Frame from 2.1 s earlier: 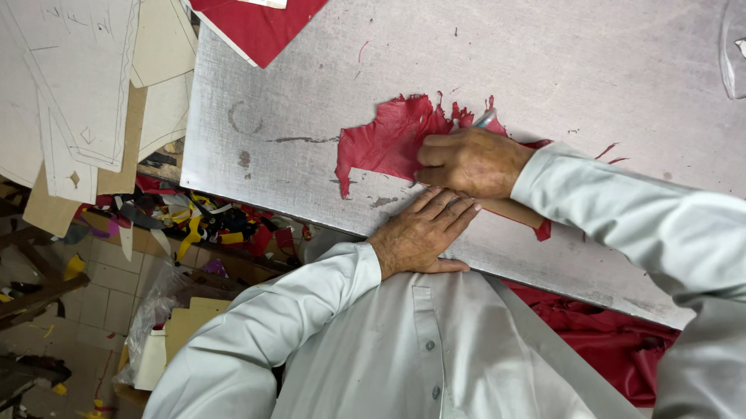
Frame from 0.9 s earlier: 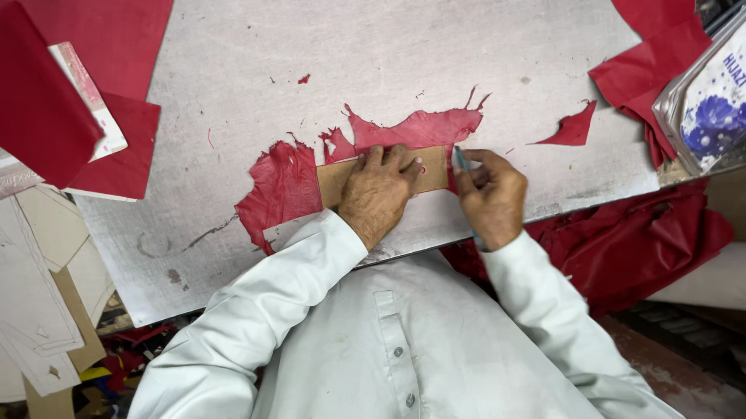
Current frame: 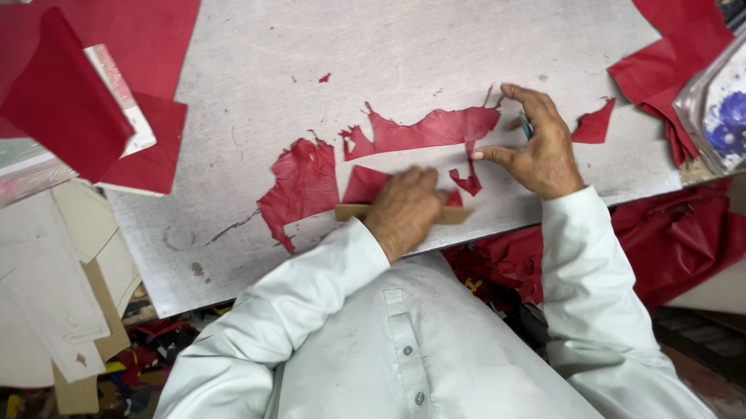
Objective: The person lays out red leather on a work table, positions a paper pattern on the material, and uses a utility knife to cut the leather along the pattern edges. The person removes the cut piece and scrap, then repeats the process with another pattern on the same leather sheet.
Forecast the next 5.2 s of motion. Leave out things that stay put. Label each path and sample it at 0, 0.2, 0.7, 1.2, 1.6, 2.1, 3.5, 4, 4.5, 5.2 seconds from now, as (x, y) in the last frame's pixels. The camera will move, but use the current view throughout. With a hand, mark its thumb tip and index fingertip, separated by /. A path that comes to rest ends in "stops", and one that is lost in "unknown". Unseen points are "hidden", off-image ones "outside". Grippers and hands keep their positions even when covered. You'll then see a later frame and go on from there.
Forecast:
blue utility knife: (527, 126) (445, 134) (398, 164) (565, 211) (616, 208) outside outside stops
brown rectangular cardboard template: (403, 214) (434, 278) (284, 287) (395, 229) (552, 205) (686, 65) stops
rectangular red leather strip: (375, 189) (414, 248) (256, 271) (392, 208) (568, 153) hidden hidden hidden hidden hidden
ragged red leather scrap: (379, 136) (355, 144) (377, 155) (539, 205) hidden hidden hidden hidden hidden hidden
printed card with folded red leather: (68, 111) (68, 111) (68, 111) (68, 111) (68, 111) (68, 111) (68, 111) (68, 111) outside outside
red leather panels with white pattern: (140, 76) (140, 76) (140, 76) (140, 76) (140, 76) (140, 76) (140, 76) (140, 76) (140, 76) (82, 26)
left hand: (431, 213)/(444, 198) (418, 270)/(430, 246) (303, 284)/(270, 266) (413, 234)/(410, 208) (576, 187)/(575, 161) (511, 183)/(519, 166) (446, 157)/(418, 102) (370, 238)/(369, 216) (77, 133)/(43, 171) outside
right hand: (479, 152)/(497, 109) (413, 153)/(415, 139) (410, 152)/(393, 125) (558, 223)/(556, 207) (583, 200)/(594, 163) outside (467, 277)/(468, 210) (478, 211)/(493, 192) (449, 151)/(453, 138) outside

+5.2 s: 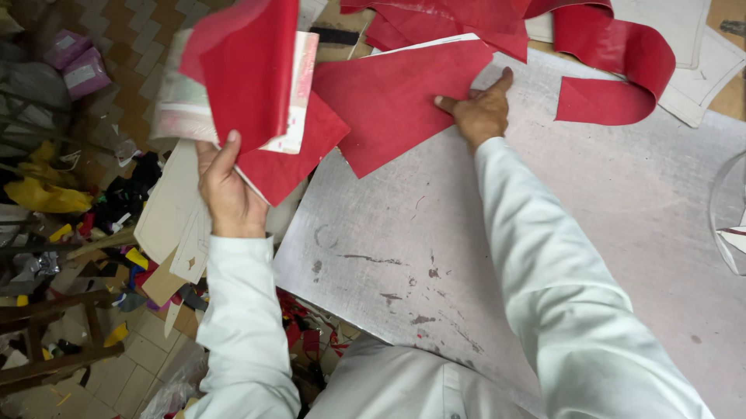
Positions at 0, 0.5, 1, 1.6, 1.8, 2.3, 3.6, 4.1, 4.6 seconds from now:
printed card with folded red leather: (239, 81) (362, 112) (459, 152) (673, 63) hidden hidden hidden hidden hidden
red leather panels with white pattern: (396, 99) (490, 141) (602, 177) (673, 151) (673, 151) (673, 151) (673, 151) hidden hidden
large red leather sheet: hidden hidden hidden hidden hidden outside (538, 415) (498, 281) (494, 262)
left hand: (241, 132)/(214, 96) (372, 186)/(345, 151) (436, 244)/(435, 237) (452, 271)/(442, 254) (444, 272)/(437, 259) outside outside (439, 203)/(420, 174) outside/(549, 393)
right hand: (434, 95)/(516, 59) (474, 167)/(461, 153) (540, 206)/(555, 182) (606, 223)/(683, 207) (511, 351)/(577, 333) outside outside (683, 408)/(697, 396) (576, 377)/(577, 373)

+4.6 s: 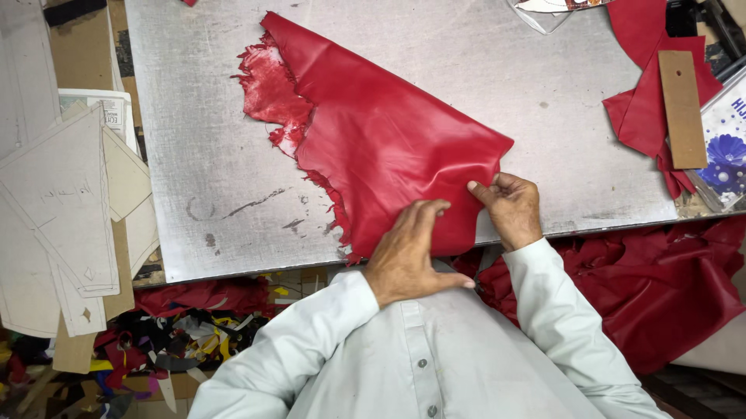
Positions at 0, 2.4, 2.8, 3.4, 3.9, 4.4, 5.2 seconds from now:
large red leather sheet: (379, 145) outside (360, 120) (363, 124) (369, 131) (366, 135) (362, 185)
left hand: (462, 277)/(438, 203) (138, 130)/(159, 81) (273, 281)/(294, 236) (213, 198)/(161, 184) (198, 196)/(172, 187) (162, 206)/(157, 209) (192, 203)/(146, 181)
right hand: (471, 186)/(473, 184) (609, 30)/(619, 36) (522, 208)/(513, 197) (547, 114)/(571, 120) (608, 157)/(652, 145) (585, 180)/(595, 170) (591, 162)/(607, 151)

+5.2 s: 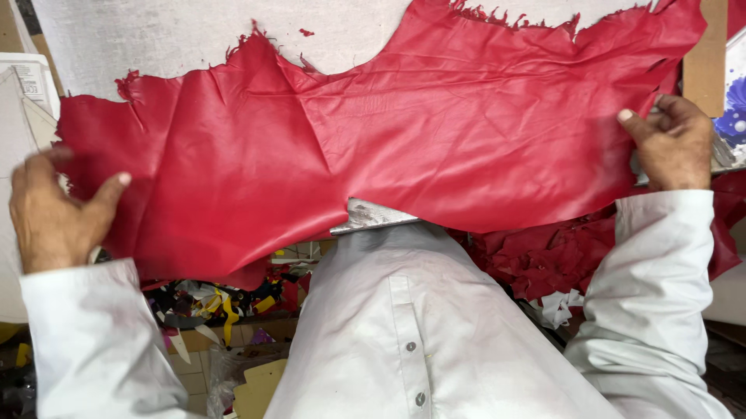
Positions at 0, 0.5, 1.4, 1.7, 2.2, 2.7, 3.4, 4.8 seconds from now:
large red leather sheet: (344, 145) (347, 135) (304, 125) (321, 122) (312, 137) (309, 139) stops
left hand: (133, 184)/(69, 161) (218, 98)/(186, 64) (80, 167)/(68, 182) (124, 176)/(101, 188) (83, 186)/(61, 195) unknown
right hand: (619, 109)/(640, 93) (587, 63)/(604, 56) outside (507, 61)/(560, 9) (525, 97)/(542, 63) (252, 208)/(244, 142) (386, 197)/(366, 139) (248, 214)/(225, 141)

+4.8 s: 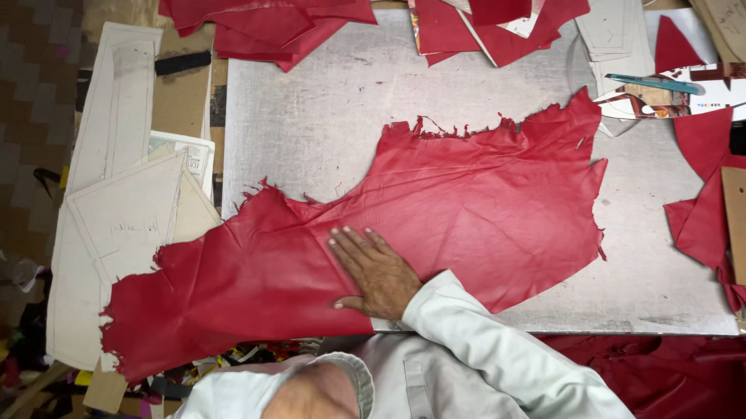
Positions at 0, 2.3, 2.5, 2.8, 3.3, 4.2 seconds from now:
printed card with folded red leather: (495, 12) (495, 12) (495, 12) (495, 12) (495, 12) outside
right hand: (337, 307)/(334, 238) (394, 290)/(396, 228) (393, 290)/(397, 227) (393, 288)/(398, 226) (458, 180)/(451, 154) (480, 19)/outside

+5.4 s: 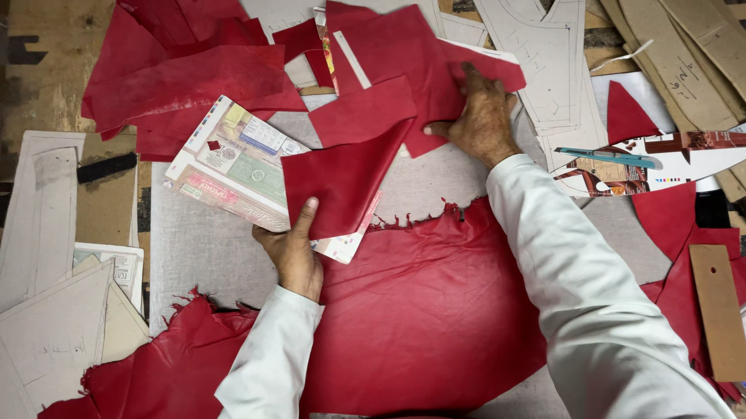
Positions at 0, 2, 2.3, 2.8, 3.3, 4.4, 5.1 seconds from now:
printed card with folded red leather: (297, 180) hidden hidden (344, 245) stops
colorful food-box cardboard pattern: hidden hidden (690, 268) (684, 265) (534, 283) (434, 336) (424, 346)
left hand: (313, 202)/(265, 200) outside/(446, 343) outside/(534, 372) (510, 399)/(471, 301) (443, 415)/(439, 397) outside/(386, 386) outside/(372, 376)
right hand: (417, 133)/(457, 61) (662, 273)/(666, 262) (691, 307)/(695, 296) (693, 312)/(698, 302) (614, 301)/(611, 292) (559, 329)/(567, 311) (548, 348)/(556, 329)

